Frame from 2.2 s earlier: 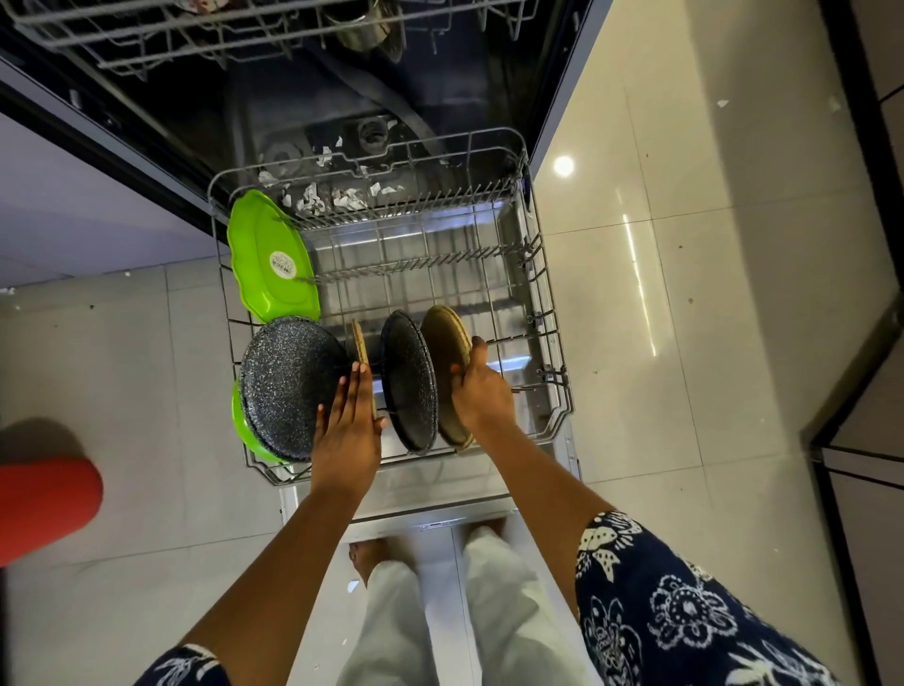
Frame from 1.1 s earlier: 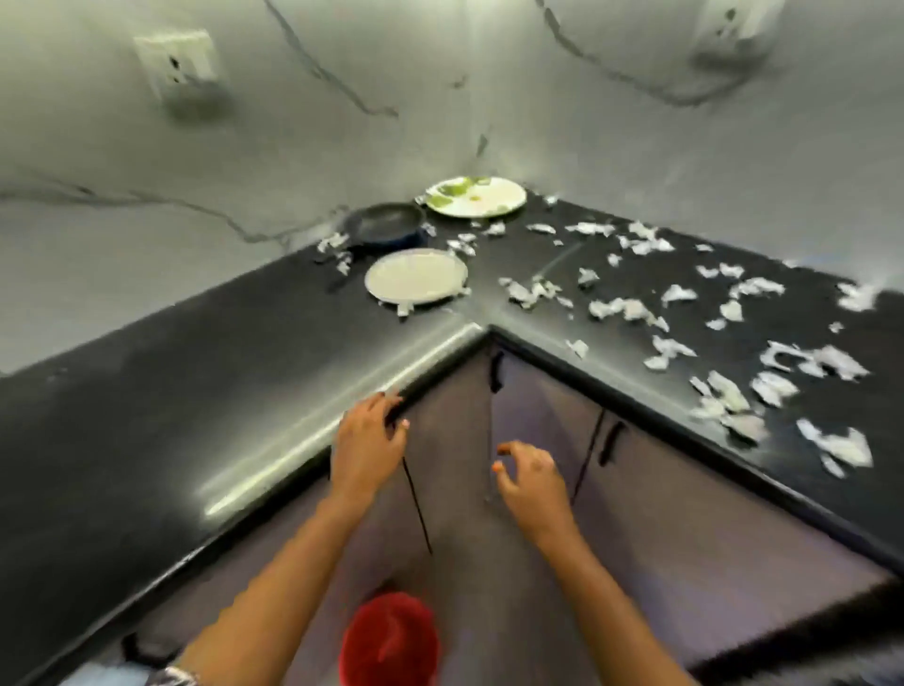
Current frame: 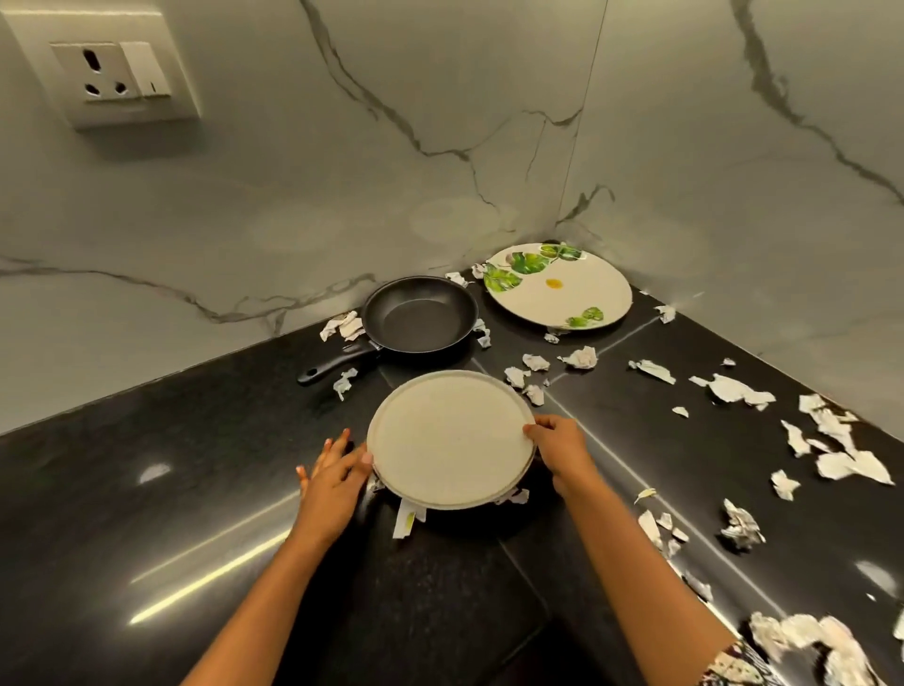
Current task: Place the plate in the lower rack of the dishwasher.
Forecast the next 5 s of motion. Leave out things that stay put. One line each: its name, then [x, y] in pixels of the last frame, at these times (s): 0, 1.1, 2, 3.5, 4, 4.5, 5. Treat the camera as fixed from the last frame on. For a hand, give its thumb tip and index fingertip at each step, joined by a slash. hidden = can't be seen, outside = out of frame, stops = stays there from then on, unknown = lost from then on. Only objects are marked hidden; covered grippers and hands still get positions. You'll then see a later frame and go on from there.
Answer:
white speckled plate: [452, 438] [465, 312] [442, 323] hidden hidden hidden hidden
white plate with green leaf pattern: [558, 286] [561, 282] [633, 316] hidden hidden hidden hidden
left hand: [368, 451]/[369, 432] [438, 327]/[412, 305] [403, 355]/[373, 324] unknown
right hand: [526, 428]/[523, 423] [590, 318]/[591, 320] [661, 361]/[669, 348] unknown

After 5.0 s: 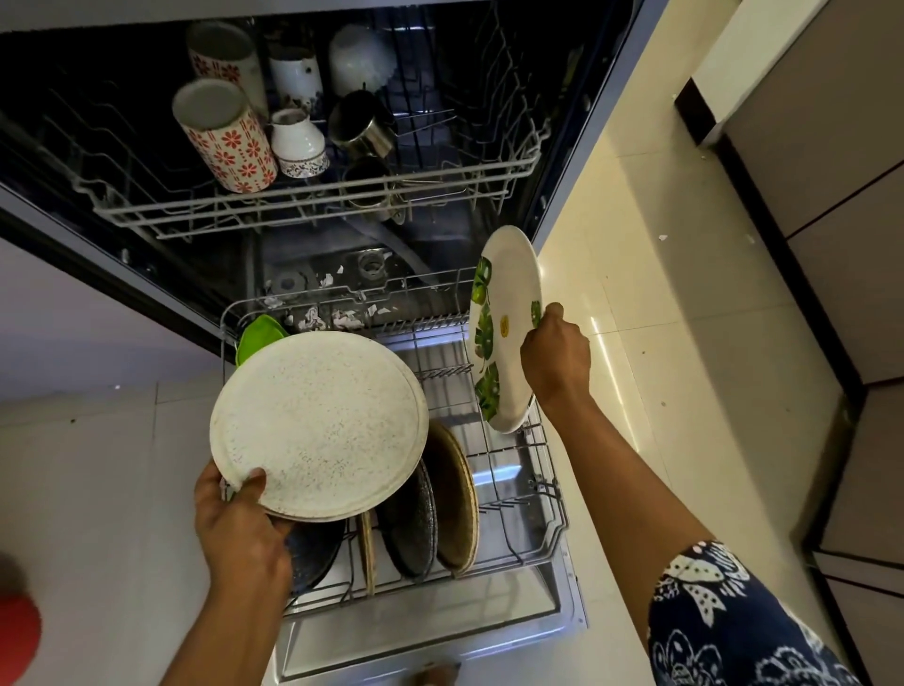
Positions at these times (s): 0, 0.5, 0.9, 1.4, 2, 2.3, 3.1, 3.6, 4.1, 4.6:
white speckled plate: [319, 424] [305, 425] [309, 421] [312, 426] [367, 459] [469, 546] [551, 486] [534, 463] [532, 461] [526, 485]
white plate with green leaf pattern: [504, 330] [499, 321] [494, 316] [481, 332] stops
left hand: [263, 471]/[226, 444] [248, 470]/[213, 444] [252, 466]/[216, 438] [258, 470]/[225, 443] [297, 495]/[276, 455] [376, 546]/[374, 502] [434, 511]/[416, 467] stops
right hand: [538, 329]/[544, 325] [523, 303]/[532, 287] [512, 287]/[516, 268] [493, 302]/[503, 284] [491, 414]/[500, 388] [533, 552]/[536, 531] [577, 496]/[577, 491] [556, 466]/[558, 455] [554, 461]/[556, 449] [549, 488]/[550, 473]

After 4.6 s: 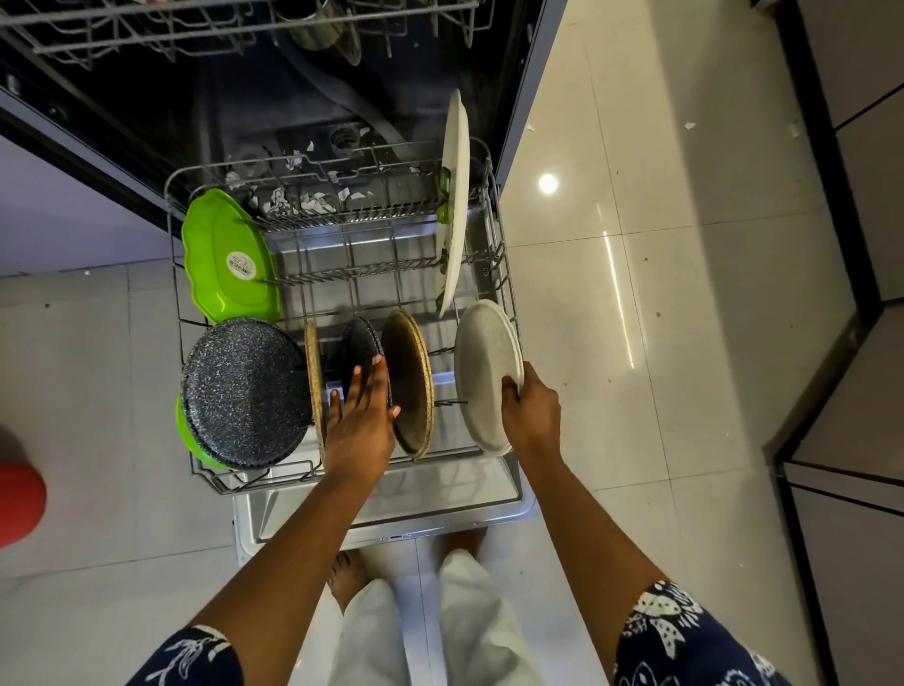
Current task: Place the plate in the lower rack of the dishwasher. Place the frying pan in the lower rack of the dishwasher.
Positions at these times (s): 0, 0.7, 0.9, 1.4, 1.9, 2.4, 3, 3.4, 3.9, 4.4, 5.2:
left hand: [391, 401]/[370, 353] [390, 411]/[375, 361] [354, 400]/[351, 356] unknown
right hand: [510, 378]/[514, 365] [496, 384]/[532, 357] [464, 386]/[474, 355] outside unknown

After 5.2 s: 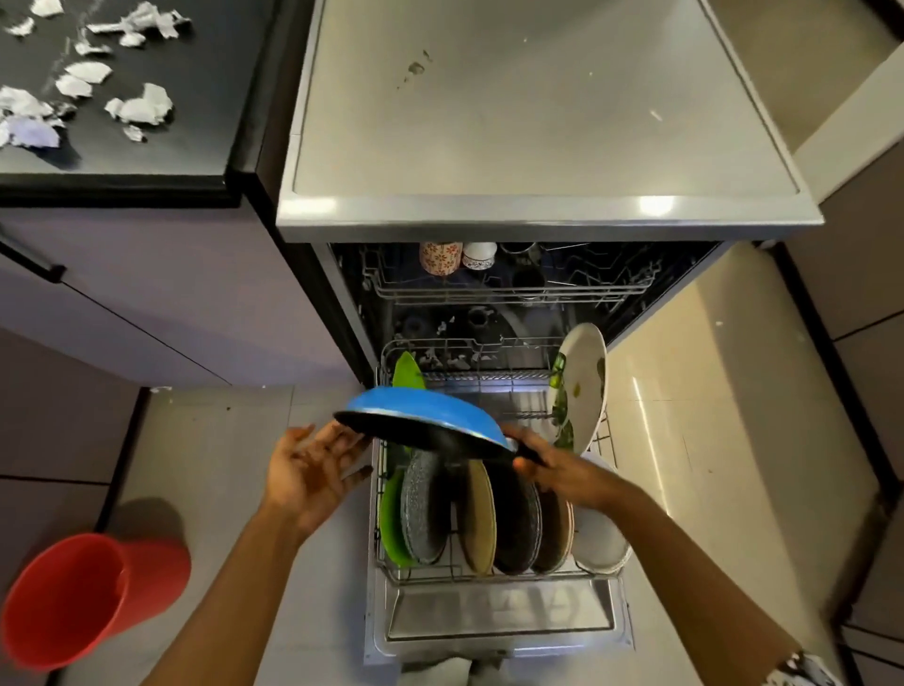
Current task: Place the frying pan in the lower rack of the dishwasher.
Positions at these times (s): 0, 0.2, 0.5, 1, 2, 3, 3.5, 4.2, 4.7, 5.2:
blue and black frying pan: [427, 423] [433, 420] [457, 391] [472, 387] [472, 404] [474, 410] [477, 423] stops
large wire dish rack: [494, 467] [494, 467] [494, 467] [494, 467] [494, 467] [494, 467] [494, 467] [493, 460] [499, 419] [498, 369]
left hand: [319, 424]/[357, 417] [371, 408]/[391, 408] [455, 409]/[419, 384] [491, 412]/[430, 375] [484, 432]/[440, 396] [476, 419]/[448, 385] [463, 584]/[462, 570] [420, 570]/[440, 576] [425, 504]/[451, 493] [419, 412]/[446, 403]
right hand: [512, 460]/[495, 425] [520, 417]/[498, 382] [526, 376]/[510, 351] [517, 368]/[505, 355] [500, 379]/[502, 371] [502, 401]/[489, 370] [556, 578]/[542, 574] [587, 573]/[569, 569] [580, 514]/[561, 504] [567, 421]/[549, 419]

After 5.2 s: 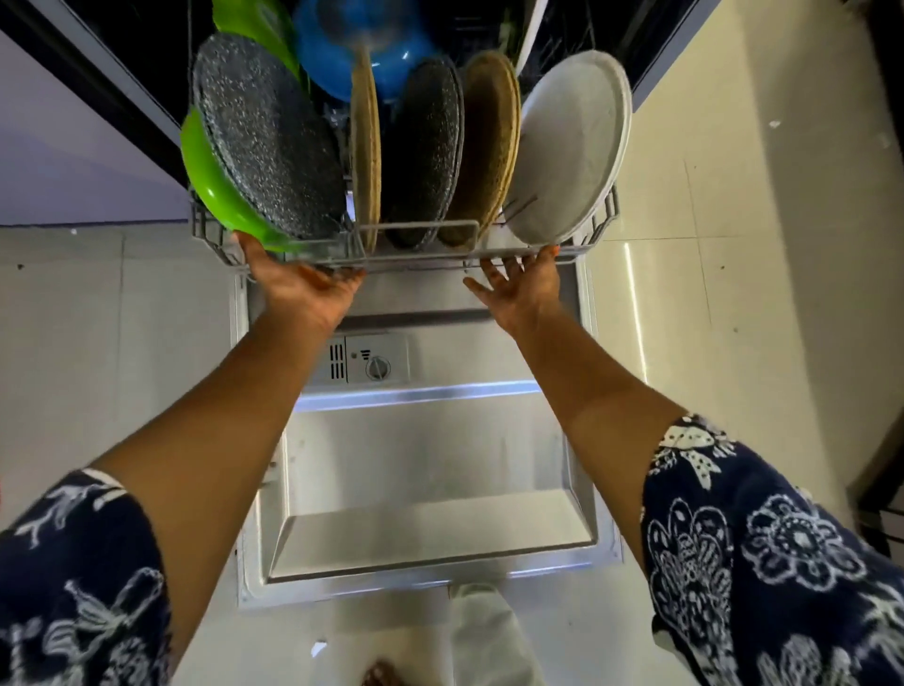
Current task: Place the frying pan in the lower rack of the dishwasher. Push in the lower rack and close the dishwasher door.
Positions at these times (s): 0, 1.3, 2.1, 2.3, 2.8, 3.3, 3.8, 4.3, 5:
large wire dish rack: [407, 120] [381, 37] [381, 37] [381, 37] [381, 37] hidden hidden hidden hidden
steel dishwasher door: [424, 403] [424, 403] [422, 422] [421, 436] hidden hidden hidden hidden hidden
left hand: [251, 220]/[320, 211] [275, 193]/[337, 214] [327, 598]/[367, 576] [317, 618]/[366, 592] outside unknown
right hand: [548, 238]/[516, 243] [507, 212]/[483, 228] [532, 569]/[496, 553] [551, 589]/[503, 570] outside/[665, 622] unknown

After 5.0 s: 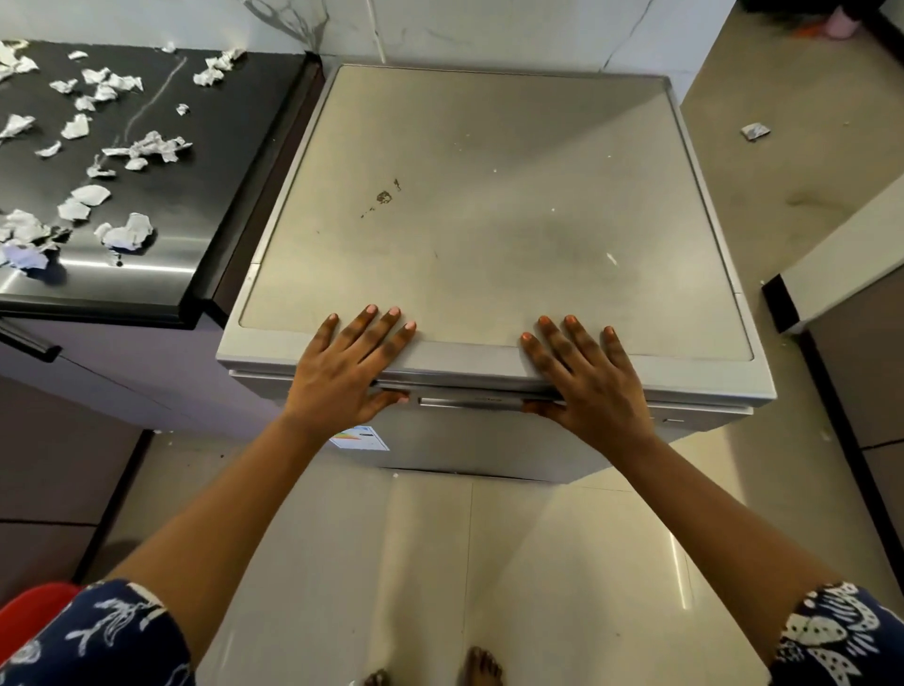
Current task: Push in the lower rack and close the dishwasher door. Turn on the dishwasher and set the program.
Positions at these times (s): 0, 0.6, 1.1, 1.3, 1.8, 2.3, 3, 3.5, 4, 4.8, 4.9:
left hand: [409, 387]/[404, 319] [406, 386]/[405, 321] [407, 386]/[407, 320] [375, 373]/[370, 317] [88, 118]/[65, 58] outside outside [165, 76]/[182, 42] [170, 343]/[177, 295] [195, 326]/[159, 289] [204, 325]/[157, 290]
right hand: [525, 401]/[533, 332] [566, 421]/[539, 337] [577, 416]/[593, 327] [484, 374]/[510, 326] [236, 176]/[265, 172] outside outside [244, 67]/[262, 57] [213, 338]/[265, 312] [266, 375]/[270, 332] [284, 395]/[281, 361]

